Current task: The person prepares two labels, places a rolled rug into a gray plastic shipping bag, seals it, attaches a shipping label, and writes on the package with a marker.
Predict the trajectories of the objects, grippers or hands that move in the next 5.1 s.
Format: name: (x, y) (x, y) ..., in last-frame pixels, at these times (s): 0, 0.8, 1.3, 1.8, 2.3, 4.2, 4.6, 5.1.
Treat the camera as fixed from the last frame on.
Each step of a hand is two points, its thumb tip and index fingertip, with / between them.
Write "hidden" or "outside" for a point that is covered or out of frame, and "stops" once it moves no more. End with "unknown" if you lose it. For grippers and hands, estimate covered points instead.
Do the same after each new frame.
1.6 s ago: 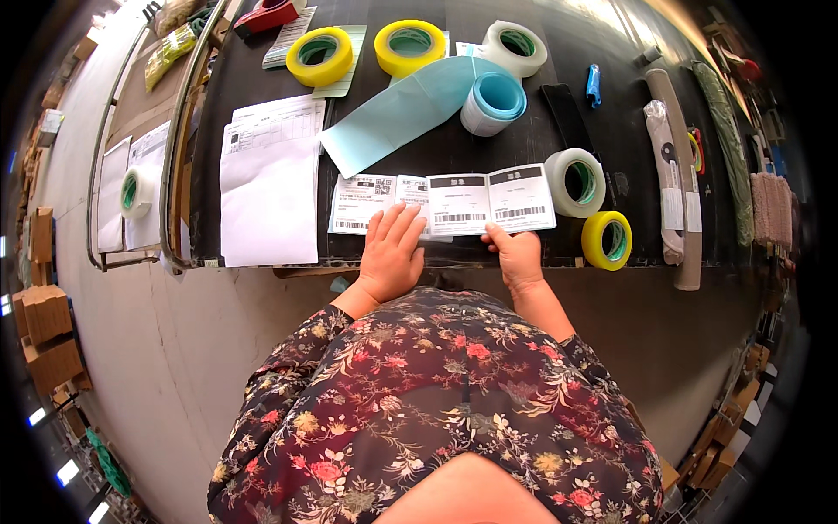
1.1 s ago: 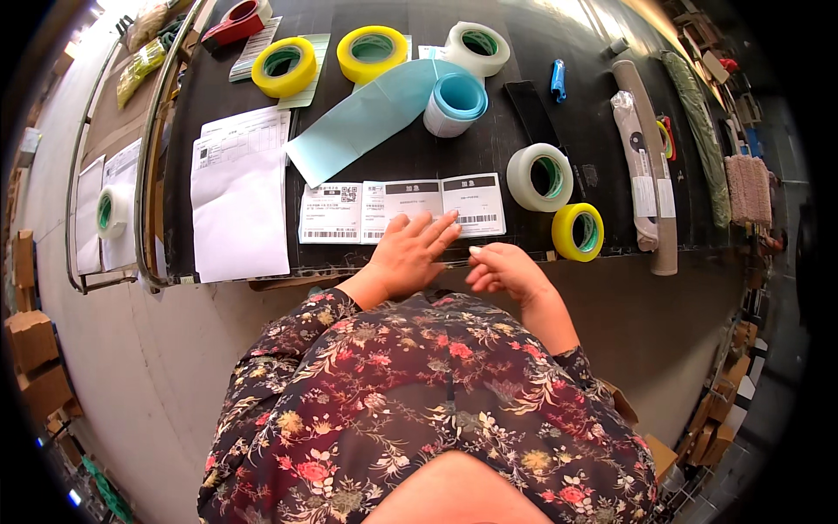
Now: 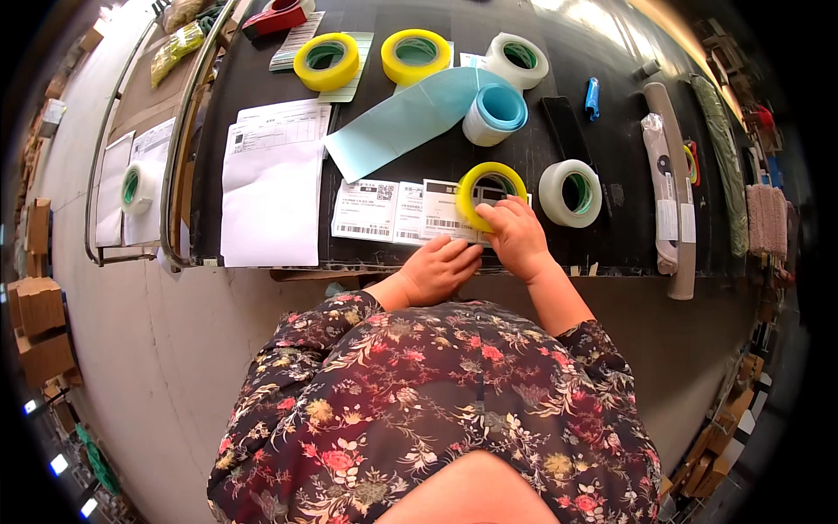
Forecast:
left hand: (460, 276)/(472, 260) (414, 244)/(425, 221) (424, 251)/(434, 234) (428, 255)/(435, 240) (429, 254)/(436, 241) (525, 322)/(541, 318) (556, 323)/(573, 317) (595, 333)/(606, 332)
right hand: (491, 227)/(483, 206) (479, 230)/(478, 202) (480, 230)/(475, 213) (480, 236)/(474, 215) (497, 245)/(501, 218) (550, 319)/(552, 316) (589, 323)/(596, 321) (639, 337)/(648, 331)

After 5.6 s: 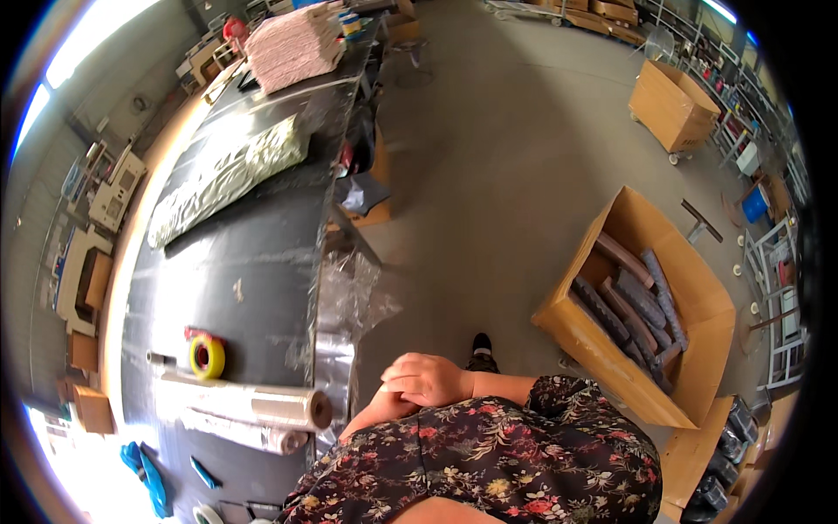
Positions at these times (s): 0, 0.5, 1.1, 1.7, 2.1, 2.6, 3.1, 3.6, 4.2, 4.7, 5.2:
left hand: (421, 395)/(423, 381) (467, 257)/(474, 243) (456, 111)/(457, 111) (402, 121)/(398, 128) (389, 95)/(379, 99) (358, 90)/(345, 92) (362, 87)/(359, 90) (361, 93)/(356, 94) (369, 86)/(364, 86) (353, 93)/(342, 91) (359, 89)/(348, 90)
right hand: (402, 394)/(391, 390) (464, 211)/(457, 199) (464, 39)/(461, 30) outside (438, 70)/(436, 69) (420, 93)/(418, 94) (407, 96)/(405, 97) (409, 105)/(407, 106) (417, 108)/(416, 110) (422, 113)/(421, 115) (427, 124)/(426, 126)

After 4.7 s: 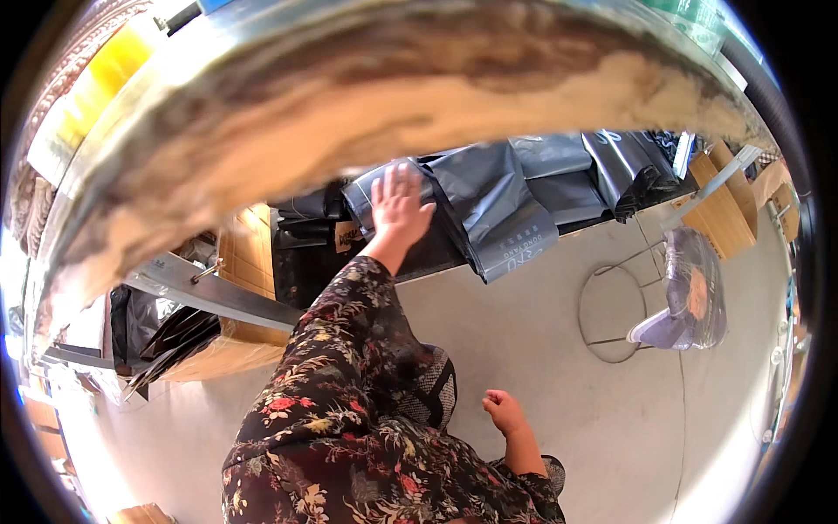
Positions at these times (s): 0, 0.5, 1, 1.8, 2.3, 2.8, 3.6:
blue-gray printed plastic bag: (491, 210) (495, 209) (493, 212) (511, 259) hidden hidden hidden
left hand: (432, 210)/(418, 177) (471, 213)/(453, 184) (459, 218)/(455, 204) (457, 285)/(466, 262) (219, 509)/(241, 461) (67, 386)/(77, 344) (129, 422)/(131, 398)
right hand: (483, 401)/(488, 392) (472, 409)/(476, 401) (476, 395)/(476, 392) (493, 387)/(496, 374) unknown

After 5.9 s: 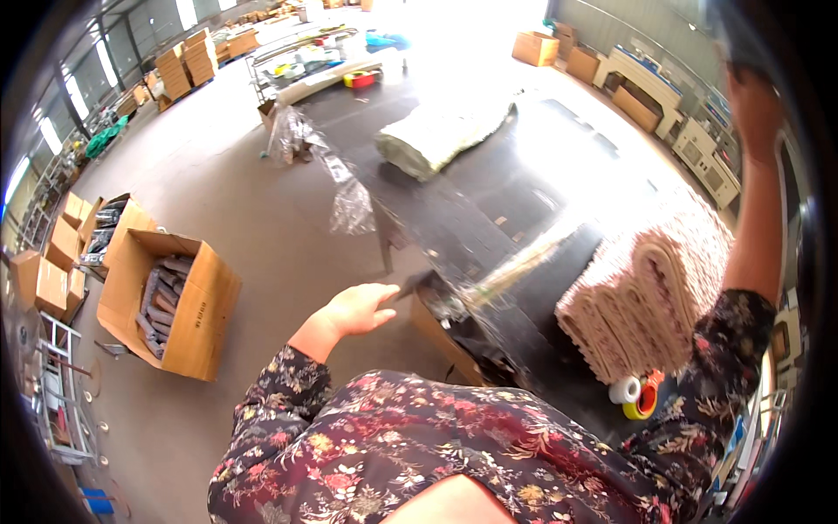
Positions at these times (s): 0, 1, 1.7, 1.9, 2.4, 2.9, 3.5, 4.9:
gray plastic shipping bag: hidden (348, 137) (365, 145) (352, 131) (309, 126) (316, 113) (316, 113) (258, 94)
gray plastic shipping bags: hidden (403, 110) (411, 115) (409, 126) (373, 116) (383, 112) (406, 128) (295, 47)
long green wrapped package: (445, 131) (445, 131) (445, 131) (445, 131) (445, 131) (482, 146) (466, 118) (396, 66)
left hand: (391, 314)/(393, 290) (297, 161)/(292, 127) (330, 162)/(347, 155) (322, 142)/(336, 139) (281, 134)/(292, 132) (355, 120)/(369, 109) (415, 164)/(436, 145) (221, 88)/(227, 88)
right hand: (722, 64)/(736, 72) (360, 166)/(364, 164) (390, 163)/(409, 154) (406, 164)/(425, 157) (405, 129)/(423, 125) (482, 207)/(499, 229) (474, 166)/(490, 186) (355, 102)/(370, 90)

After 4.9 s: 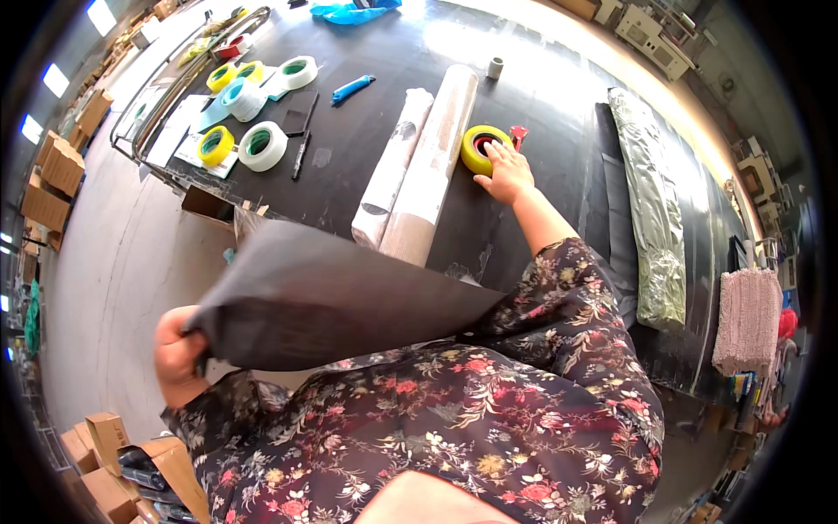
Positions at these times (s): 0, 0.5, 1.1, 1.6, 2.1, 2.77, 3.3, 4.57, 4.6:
rolled beige rug: (432, 164) (432, 164) (433, 170) (462, 224) (459, 253) (499, 279) (534, 289) (447, 301) (447, 300)
gray plastic shipping bag: (334, 299) (251, 209) outside (411, 120) (404, 155) (414, 138) (437, 177) (456, 150) (455, 148)
red dispenser with yellow tape: (488, 148) (545, 180) (558, 176) stops
left hand: (201, 342)/(213, 323) (73, 214)/(88, 196) outside (387, 186)/(407, 175) (363, 154)/(347, 122) (386, 100)/(386, 94) (420, 248)/(424, 229) (445, 199)/(444, 202) (446, 197)/(445, 200)
right hand: (477, 179)/(488, 146) (528, 205)/(538, 192) (405, 210)/(460, 177) (471, 282)/(498, 232) (505, 338)/(471, 331) (514, 356)/(486, 346) (539, 342)/(514, 329) (447, 404)/(444, 377) (449, 403)/(444, 378)

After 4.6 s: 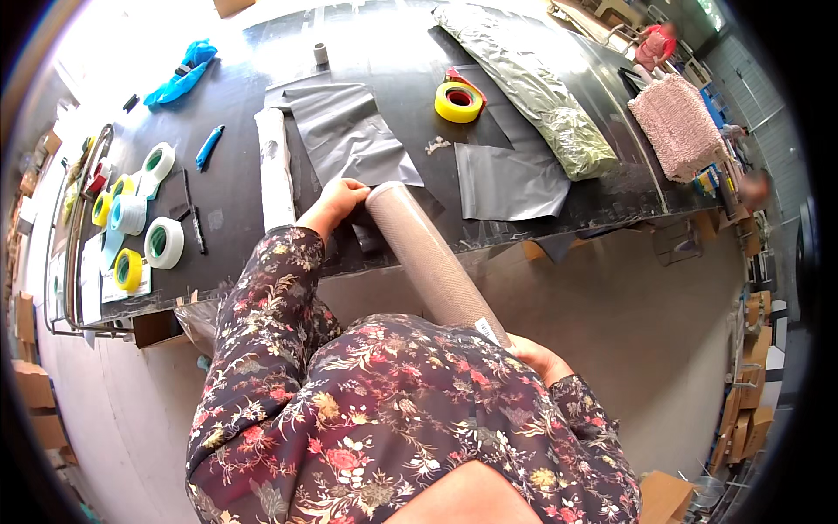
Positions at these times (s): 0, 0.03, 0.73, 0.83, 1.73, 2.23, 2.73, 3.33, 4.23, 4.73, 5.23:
rolled beige rug: (435, 269) (435, 267) (431, 261) (436, 262) (468, 232) (459, 229) (468, 256) (450, 279) (458, 311) hidden hidden
gray plastic shipping bag: (351, 138) (349, 136) (355, 149) (363, 154) (424, 95) (437, 99) (461, 121) (422, 165) (424, 170) (417, 163) (397, 154)
left hand: (368, 187)/(367, 190) (368, 184)/(368, 188) (389, 187)/(391, 192) (402, 199)/(416, 211) (454, 150)/(458, 160) (455, 151)/(467, 167) (464, 234)/(453, 214) (436, 304)/(441, 280) (432, 323)/(413, 327) (428, 320)/(414, 321) (381, 315)/(368, 310)
right hand: (499, 354)/(475, 336) (501, 352)/(476, 337) (501, 349)/(474, 328) (500, 347)/(475, 327) (492, 224)/(467, 217) (495, 217)/(452, 215) (501, 232)/(480, 230) (485, 265)/(472, 282) (473, 331)/(488, 292) (468, 232)/(473, 194) (423, 218)/(438, 191)

